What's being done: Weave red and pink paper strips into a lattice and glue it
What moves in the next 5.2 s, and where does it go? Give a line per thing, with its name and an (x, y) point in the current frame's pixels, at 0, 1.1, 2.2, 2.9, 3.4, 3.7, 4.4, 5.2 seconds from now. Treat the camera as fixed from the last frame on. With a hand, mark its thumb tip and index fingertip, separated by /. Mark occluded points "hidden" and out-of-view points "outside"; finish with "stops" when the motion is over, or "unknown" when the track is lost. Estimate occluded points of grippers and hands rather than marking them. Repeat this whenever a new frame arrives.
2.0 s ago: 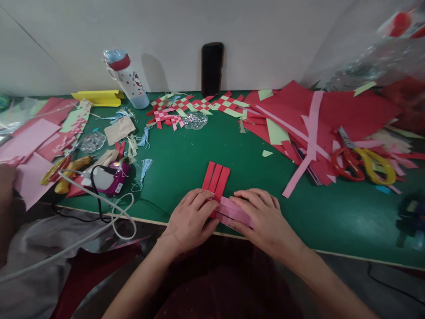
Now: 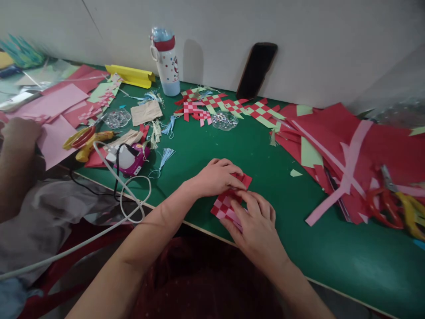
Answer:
red and pink woven paper lattice: (231, 203) (238, 212) (238, 209) (238, 210) (240, 210) (241, 210) (240, 208) (237, 209)
left hand: (235, 185)/(244, 189) (209, 214)/(217, 206) (227, 249)/(238, 232) (231, 229)/(241, 226) (230, 228)/(241, 225) (233, 228)/(244, 227) (250, 242)/(257, 233) (226, 223)/(227, 197)
right hand: (223, 215)/(229, 200) (239, 180)/(237, 167) (265, 200)/(251, 192) (275, 254)/(266, 244) (282, 253)/(272, 242) (280, 230)/(272, 226) (271, 223)/(270, 224) (247, 221)/(244, 211)

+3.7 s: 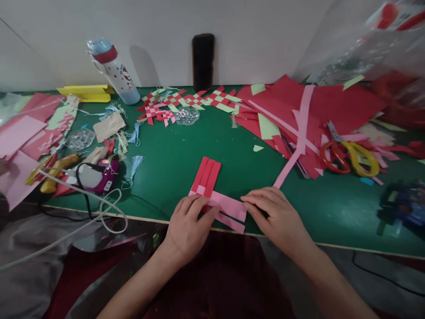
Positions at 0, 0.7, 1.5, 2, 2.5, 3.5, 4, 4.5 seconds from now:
left hand: (208, 213)/(218, 209) (224, 221)/(229, 211) (202, 210)/(196, 186) (203, 211)/(199, 188) (213, 220)/(204, 189) (219, 244)/(215, 201) (214, 247)/(216, 205) (214, 242)/(217, 207)
right hand: (247, 202)/(241, 201) (241, 198)/(241, 200) (220, 202)/(218, 195) (221, 187)/(215, 177) (201, 175)/(196, 168) (201, 176)/(197, 169) (214, 190)/(205, 176) (255, 247)/(252, 219)

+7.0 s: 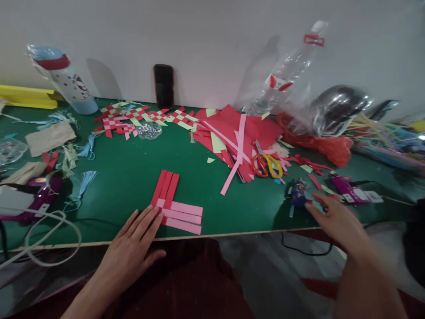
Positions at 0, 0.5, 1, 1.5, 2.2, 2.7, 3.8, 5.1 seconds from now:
blue hot glue gun: (299, 195) (329, 195) (298, 200) (243, 204) (240, 221) (228, 216) (215, 194) (193, 191)
left hand: (165, 247)/(164, 213) (163, 247)/(164, 215) (159, 243)/(162, 215) (147, 247)/(154, 229) (139, 232)/(151, 221) (162, 205)/(167, 197) (166, 198)/(165, 202) (157, 210)/(166, 207)
right hand: (310, 201)/(311, 195) (315, 202)/(322, 195) (303, 207)/(290, 199) (248, 224)/(240, 205) (236, 223)/(229, 224) (222, 224)/(214, 211) (212, 201)/(203, 195) (191, 198)/(199, 206)

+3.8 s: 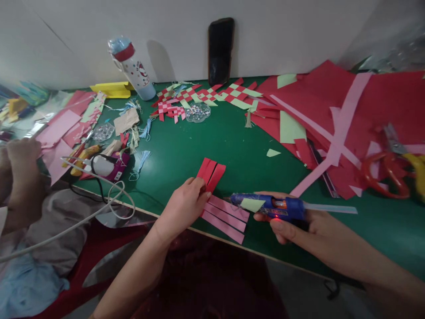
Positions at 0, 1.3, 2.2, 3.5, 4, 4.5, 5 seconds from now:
red and pink woven paper lattice: (217, 199) (214, 200) (214, 200) (215, 199) (214, 200) (209, 196) (209, 196)
blue hot glue gun: (274, 207) (239, 194) (238, 194) (282, 184) (298, 196) (322, 201) (315, 200)
left hand: (205, 192)/(203, 196) (194, 202)/(203, 202) (196, 202)/(205, 200) (201, 197)/(205, 180) (201, 194)/(206, 189) (201, 212)/(204, 195) (219, 236)/(213, 195)
right hand: (266, 217)/(252, 201) (234, 203)/(245, 215) (232, 200)/(237, 210) (273, 189)/(269, 204) (288, 199)/(282, 211) (318, 199)/(307, 207) (311, 200)/(299, 203)

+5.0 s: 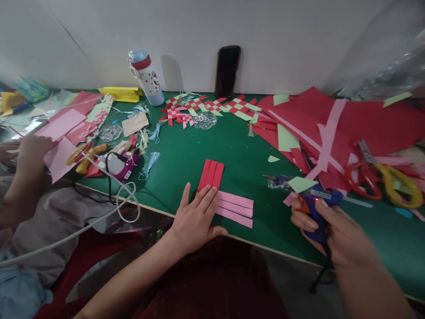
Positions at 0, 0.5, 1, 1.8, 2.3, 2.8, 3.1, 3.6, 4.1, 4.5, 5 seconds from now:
blue hot glue gun: (315, 198) (316, 199) (316, 200) (303, 201) (317, 211) (300, 209) (284, 203) (254, 192) (250, 191) stops
left hand: (230, 232)/(223, 195) (208, 209)/(212, 197) (209, 205)/(216, 204) (214, 192)/(214, 187) (217, 196)/(216, 192) (214, 191)/(214, 193) (213, 189)/(212, 194) (209, 194)/(211, 198) (206, 194)/(211, 200) stops

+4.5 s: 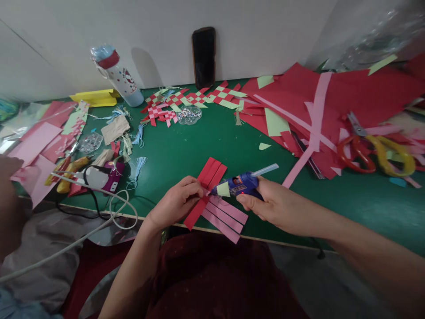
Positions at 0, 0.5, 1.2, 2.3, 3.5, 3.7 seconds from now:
right hand: (235, 195)/(246, 202) (235, 192)/(240, 197) (234, 194)/(241, 197) (234, 193)/(239, 195) (232, 195)/(240, 198) (231, 197)/(233, 193)

